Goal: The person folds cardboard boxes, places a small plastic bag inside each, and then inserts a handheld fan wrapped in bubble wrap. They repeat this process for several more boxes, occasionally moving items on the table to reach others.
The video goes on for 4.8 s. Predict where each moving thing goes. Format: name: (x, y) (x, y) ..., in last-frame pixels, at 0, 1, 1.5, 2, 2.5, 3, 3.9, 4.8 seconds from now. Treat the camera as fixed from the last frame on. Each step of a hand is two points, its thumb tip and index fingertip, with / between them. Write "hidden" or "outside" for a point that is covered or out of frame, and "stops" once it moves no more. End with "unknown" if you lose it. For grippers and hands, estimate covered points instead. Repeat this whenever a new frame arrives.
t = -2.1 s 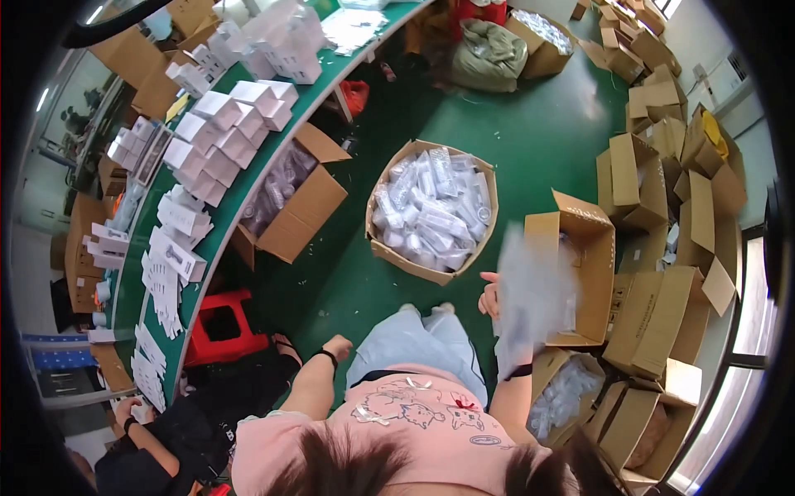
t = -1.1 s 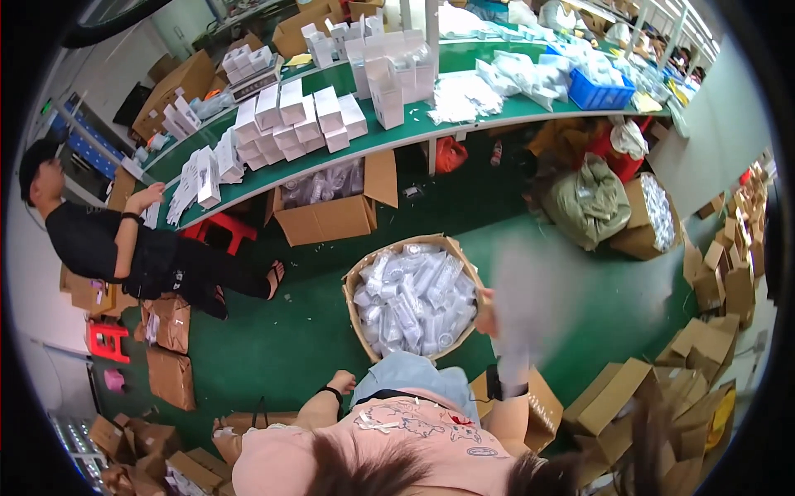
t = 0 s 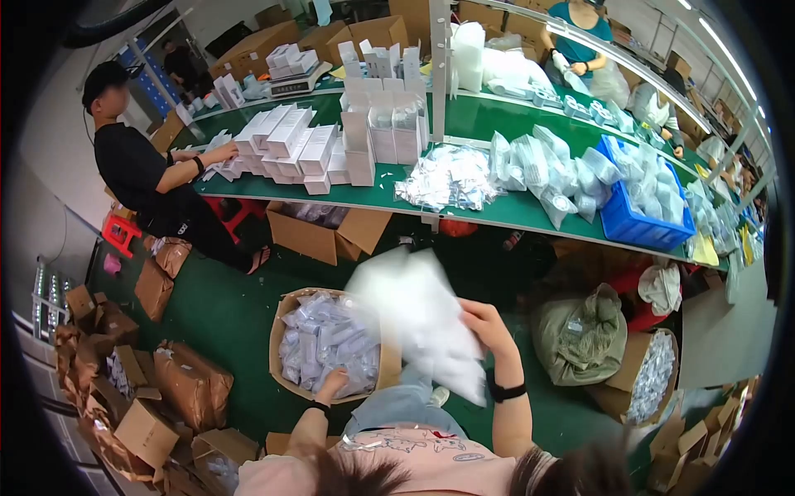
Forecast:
clear bag with white sheets: (416, 320) (603, 191) hidden hidden hidden hidden hidden hidden
white product box: hidden hidden hidden hidden hidden hidden (341, 38) (350, 68)
left hand: (348, 378)/(349, 375) (435, 250)/(436, 242) (359, 379)/(360, 388) (406, 412)/(406, 418) (378, 431)/(374, 434) (443, 437)/(444, 438) (297, 146)/(285, 133) (359, 97)/(368, 92)
right hand: (478, 313)/(466, 298) (612, 210)/(615, 210) (655, 215)/(659, 217) (544, 209)/(533, 207) (446, 277)/(439, 280) (391, 387)/(380, 393) (423, 35)/outside (457, 104)/(456, 100)

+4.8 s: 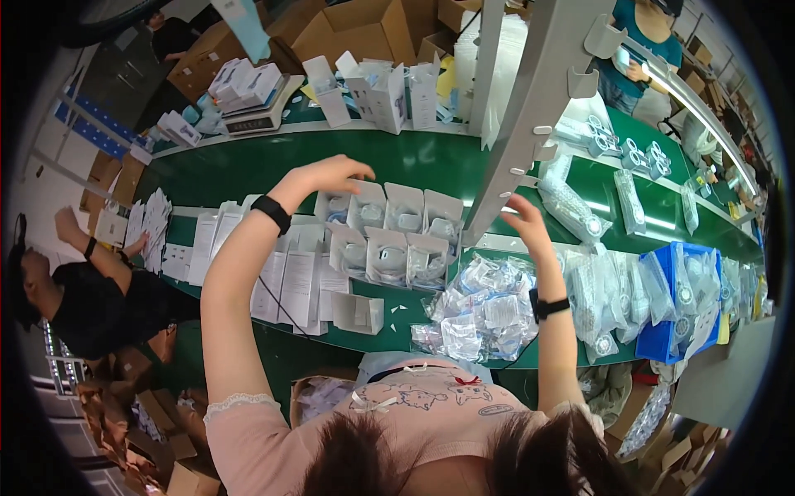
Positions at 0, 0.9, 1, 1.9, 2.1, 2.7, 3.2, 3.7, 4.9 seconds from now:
white product box: (333, 208) (344, 144) (349, 141) (296, 118) (296, 118) (296, 118) (296, 118) (296, 118) hidden
white product box: (368, 211) (373, 140) (373, 135) (319, 105) (319, 105) (319, 105) (319, 105) (319, 105) hidden
white product box: (405, 213) (405, 213) (405, 213) (397, 156) (372, 148) (329, 112) (329, 112) (329, 112) hidden
white product box: (442, 221) (442, 207) (440, 205) (442, 110) (417, 102) stops
white product box: (348, 254) (348, 254) (348, 254) (348, 254) (348, 254) (358, 256) (352, 186) (333, 185) hidden
white product box: (388, 260) (388, 260) (388, 260) (388, 260) (388, 260) (388, 263) (378, 165) (351, 165) (288, 162)
white product box: (426, 263) (426, 263) (426, 263) (426, 263) (426, 263) (427, 259) (437, 153) (410, 159) (410, 159)
bubble-wrapped handheld fan: (630, 202) (630, 202) (630, 202) (630, 202) (630, 202) (630, 202) (630, 202) (630, 202) (531, 176)
left hand: (356, 191)/(369, 176) (336, 130)/(335, 127) (337, 130)/(336, 127) (380, 150)/(378, 138) (358, 143)/(352, 133) (366, 241)/(371, 236) (352, 156)/(351, 151) (330, 158)/(328, 140) (424, 190)/(413, 181)
right hand: (515, 208)/(513, 195) (466, 228)/(421, 206) (465, 227)/(422, 206) (463, 114)/(457, 116) (485, 122)/(481, 119) (427, 283)/(445, 239) (428, 163)/(459, 153) (487, 246)/(489, 227) (514, 192)/(524, 168)

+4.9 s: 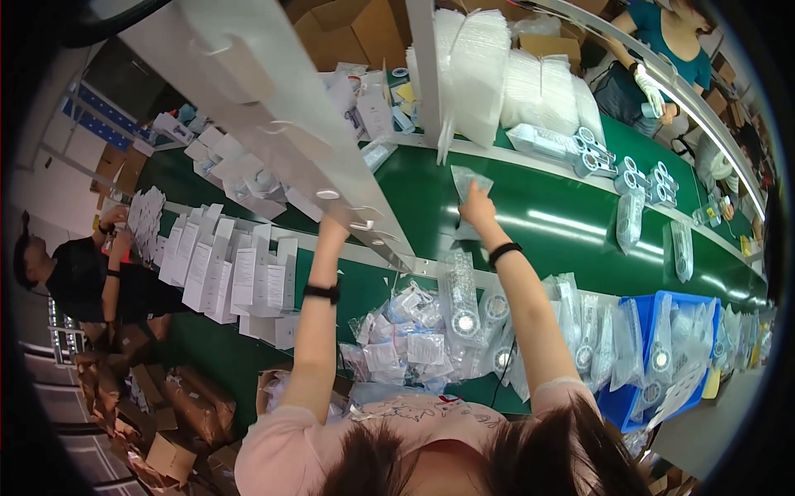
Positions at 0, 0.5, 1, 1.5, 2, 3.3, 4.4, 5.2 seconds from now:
white product box: (273, 329) (273, 329) (273, 329) (273, 329) (298, 315) (289, 297) (290, 291) (273, 262)
white product box: hidden hidden hidden (243, 279) (243, 279) (243, 279) (250, 271) (366, 338)
bubble-wrapped handheld fan: (471, 198) (499, 370) hidden hidden hidden hidden hidden hidden
bubble-wrapped handheld fan: (376, 155) (356, 168) (331, 185) (324, 319) (325, 301) (293, 297) hidden hidden
small plastic accessory bag: hidden hidden hidden hidden hidden (265, 310) (295, 297) (277, 264)
left hand: (360, 210)/(352, 199) (346, 176)/(338, 162) (341, 190)/(338, 188) (293, 369)/(270, 331) (314, 328)/(297, 294) (295, 291)/(288, 288) (267, 297)/(247, 268) (352, 368)/(339, 317)
right hand: (466, 212)/(481, 184) (490, 360)/(508, 324) (407, 329)/(410, 297) (331, 305)/(339, 271) (349, 294)/(362, 272) (322, 298)/(321, 293) (317, 314)/(321, 274) (406, 313)/(409, 306)

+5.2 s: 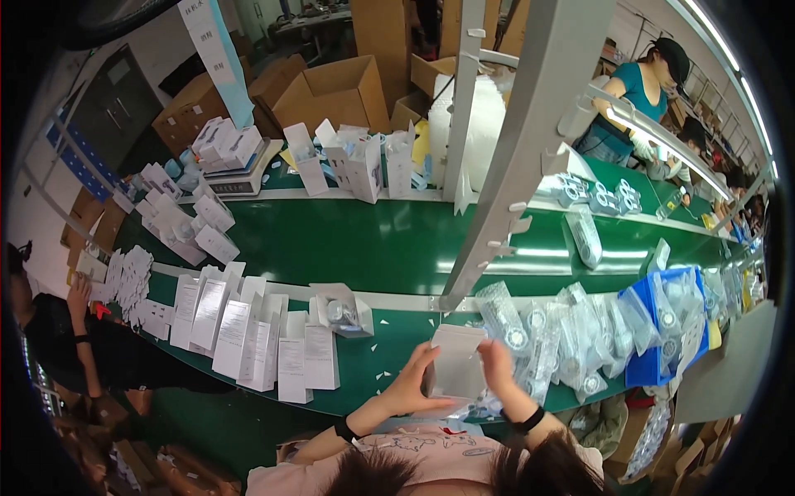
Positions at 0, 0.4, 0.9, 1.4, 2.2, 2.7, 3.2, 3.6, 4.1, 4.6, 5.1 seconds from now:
white product box: (457, 366) (418, 338) (407, 329) (405, 332) (383, 358) (380, 358) (379, 357) (380, 361) (401, 316) (394, 296) (327, 289)
white product box: (322, 356) (322, 356) (322, 356) (322, 356) (322, 356) (322, 356) (322, 356) (322, 356) (325, 370) (281, 377) (337, 353)
bubble-wrapped handheld fan: hidden hidden (533, 264) (443, 334) (377, 363) hidden hidden hidden hidden hidden hidden
small plastic accessory bag: hidden hidden hidden hidden hidden (414, 368) (389, 363) (385, 369) (404, 327) (398, 308) (371, 310)
left hand: (446, 399)/(433, 351) (427, 370)/(416, 337) (415, 358)/(395, 334) (422, 361)/(394, 346) (389, 366)/(379, 348) (379, 358)/(371, 355) (374, 355)/(368, 353) (363, 358)/(353, 350) (344, 400)/(311, 366) (307, 403)/(261, 385) (358, 403)/(318, 379)
right hand: (479, 339)/(473, 335) (501, 236)/(505, 220) (536, 269)/(538, 245) (449, 313)/(494, 309) (489, 333)/(486, 328) (430, 366)/(437, 339) (416, 363)/(404, 359) (413, 381)/(402, 357) (402, 348)/(412, 317) (404, 323)/(404, 314) (381, 336)/(379, 297)

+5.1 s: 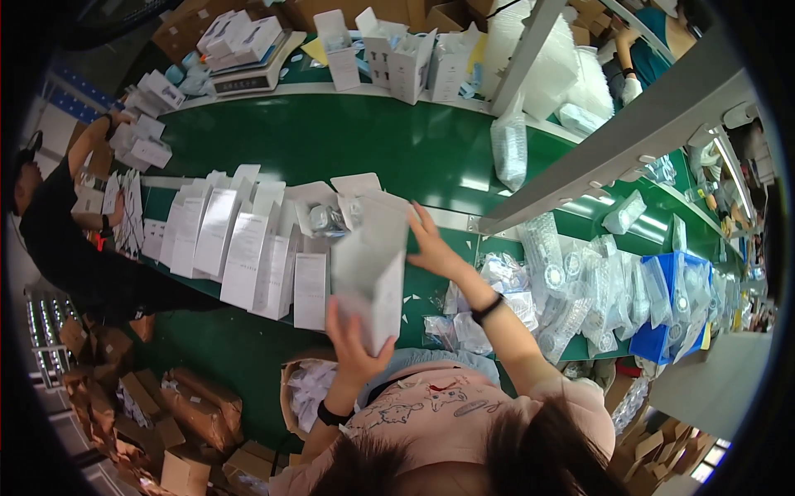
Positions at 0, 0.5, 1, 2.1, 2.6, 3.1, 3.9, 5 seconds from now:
white product box: (360, 198) (368, 219) (368, 219) (373, 215) (362, 215) stops
white product box: (370, 279) (431, 288) (427, 303) (361, 313) (391, 297) (416, 275) (412, 283) (332, 272)
white product box: (311, 289) (311, 289) (311, 289) (311, 289) (311, 289) (311, 289) (311, 289) (345, 355)
bubble-wrapped handheld fan: (509, 149) (492, 148) (606, 198) (401, 364) (468, 341) (494, 322) hidden hidden
small plastic accessory bag: (409, 226) (377, 226) (377, 226) (381, 223) (369, 223) stops
small plastic accessory bag: hidden hidden hidden hidden hidden (494, 273) (417, 302) (331, 278)
left hand: (388, 337)/(350, 313) (415, 335)/(422, 315) (439, 298)/(431, 254) (380, 336)/(338, 322) (404, 322)/(361, 304) (418, 295)/(403, 276) (398, 269)/(391, 266) (362, 390)/(318, 377)
right hand: (412, 255)/(415, 211) (490, 140)/(510, 129) (579, 177)/(586, 167) (390, 241)/(389, 193) (459, 249)/(457, 232) (493, 272)/(494, 260) (425, 302)/(426, 290) (365, 295)/(372, 253)

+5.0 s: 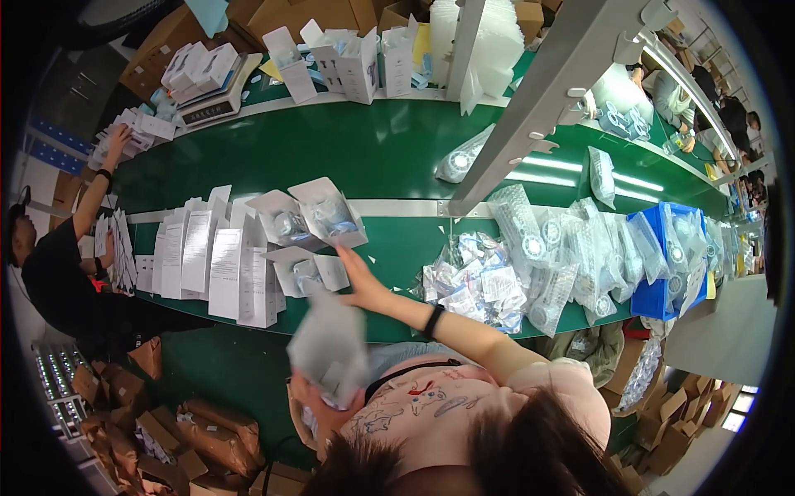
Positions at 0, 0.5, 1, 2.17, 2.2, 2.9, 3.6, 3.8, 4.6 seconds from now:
white product box: (329, 350) (405, 284) (408, 270) (398, 248) (396, 248) (404, 250) (354, 257) (332, 270) (325, 268)
white product box: hidden hidden hidden (229, 271) (229, 271) (229, 271) (229, 271) (220, 264) (422, 282)
bubble-wrapped handheld fan: (465, 157) (456, 162) (547, 159) (401, 259) (400, 259) hidden hidden hidden hidden
bubble-wrapped handheld fan: (601, 176) (601, 176) (601, 176) (601, 176) (601, 176) (601, 176) (601, 176) (601, 176) (527, 161)
small plastic accessory bag: hidden hidden hidden (469, 249) (469, 248) (408, 263) (358, 267) (335, 278) (319, 271)
left hand: (354, 384)/(304, 372) (416, 291)/(385, 257) (420, 280)/(398, 235) (413, 281)/(381, 259) (411, 282)/(380, 259) (398, 260)/(390, 259) (261, 285)/(221, 263) (248, 304)/(218, 268) (417, 327)/(411, 276)
right hand: (347, 293)/(347, 252) (474, 144)/(479, 132) (553, 154)/(567, 148) (472, 232)/(476, 210) (470, 236)/(472, 215) (431, 274)/(430, 262) (364, 288)/(373, 241) (345, 295)/(348, 249) (517, 160)/(522, 149)

